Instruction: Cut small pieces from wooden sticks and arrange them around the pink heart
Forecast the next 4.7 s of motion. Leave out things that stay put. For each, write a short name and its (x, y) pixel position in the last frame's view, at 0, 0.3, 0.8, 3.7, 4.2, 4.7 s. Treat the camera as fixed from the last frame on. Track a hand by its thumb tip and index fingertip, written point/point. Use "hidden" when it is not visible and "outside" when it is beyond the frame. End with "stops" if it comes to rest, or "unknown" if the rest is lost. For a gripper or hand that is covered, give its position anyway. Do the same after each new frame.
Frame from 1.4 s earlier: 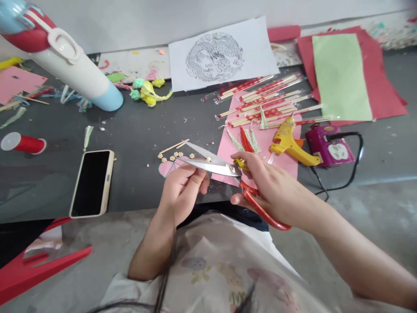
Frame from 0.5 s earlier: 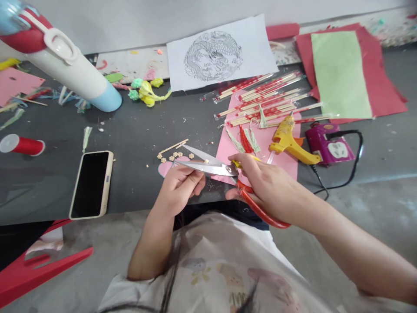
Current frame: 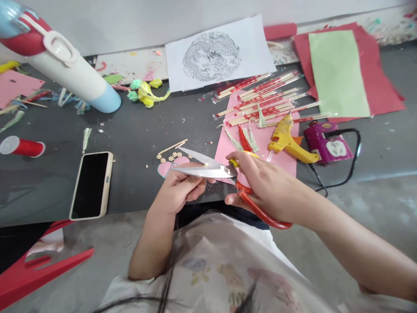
scissors with red and yellow handles: (232, 172) (232, 173) (233, 166) (222, 157) (220, 156) (213, 146)
long wooden stick: (204, 169) (204, 169) (205, 154) hidden hidden (169, 148)
left hand: (205, 173)/(211, 181) (204, 173)/(210, 183) (202, 163)/(209, 161) (278, 186)/(278, 182) (276, 181)/(274, 188) (253, 169)/(264, 153)
right hand: (222, 197)/(229, 167) (222, 193)/(227, 172) (222, 179)/(229, 164) unknown

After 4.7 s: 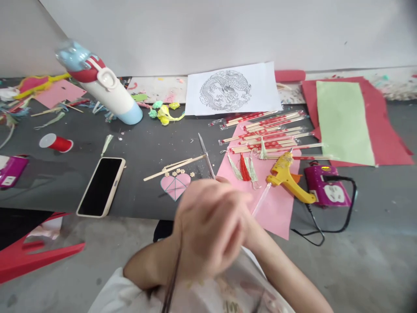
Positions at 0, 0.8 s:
scissors with red and yellow handles: (212, 175) (226, 202)
left hand: (239, 208)/(250, 195) (191, 191)/(201, 198)
right hand: (208, 202)/(205, 185) (212, 227)/(225, 190)

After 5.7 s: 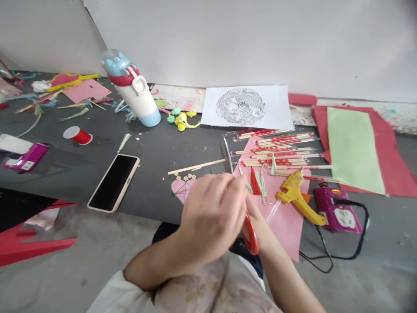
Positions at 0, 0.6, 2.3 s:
scissors with red and yellow handles: (234, 178) (224, 199) (209, 195)
long wooden stick: (197, 166) (180, 182) (167, 180)
left hand: (239, 192)/(246, 179) (196, 177)/(202, 175) (184, 178)/(186, 170)
right hand: (231, 195)/(229, 188) (214, 217)/(216, 198) (198, 201)/(204, 189)

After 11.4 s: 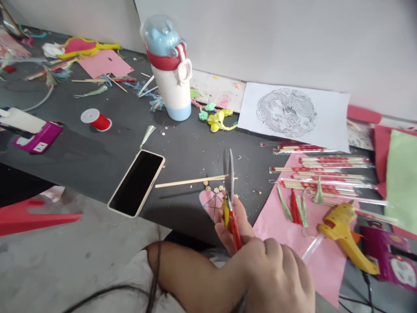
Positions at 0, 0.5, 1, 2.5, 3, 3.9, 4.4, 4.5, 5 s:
scissors with red and yellow handles: (230, 205) (237, 209) (243, 211) (266, 204) (292, 233) (336, 238) (354, 234) (359, 237) outside
long wooden stick: (195, 181) (200, 181) (208, 181) (242, 160) (268, 178) (343, 176) (375, 176) (383, 181) outside
left hand: (293, 266)/(281, 262) (291, 276)/(287, 272) unknown
right hand: (214, 222)/(223, 194) (221, 233)/(231, 211) (222, 246)/(219, 213) (238, 230)/(234, 209) (267, 263)/(255, 239) (289, 244)/(283, 223) (299, 230)/(301, 218) (301, 232)/(305, 220) (359, 266)/(361, 244)

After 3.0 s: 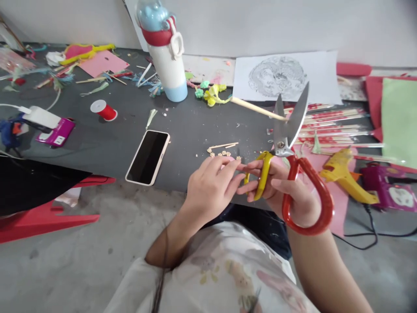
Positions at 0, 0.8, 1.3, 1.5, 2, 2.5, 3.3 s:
scissors with red and yellow handles: (283, 151) (322, 148) (340, 149) (345, 150) outside (411, 180) (302, 187)
long wooden stick: (258, 110) (317, 89) (348, 89) (355, 91) outside (409, 121) (279, 157)
left hand: (241, 175)/(242, 165) (275, 220)/(280, 221) (239, 179)/(242, 178) (228, 167)/(230, 164) (199, 144)/(200, 141) (280, 176)/(292, 167) (304, 170)/(315, 156)
right hand: (266, 181)/(255, 169) (284, 166)/(278, 155) (294, 162)/(295, 152) (296, 162)/(299, 153) (351, 181)/(352, 166) (353, 189)/(339, 177) (290, 209)/(297, 203)

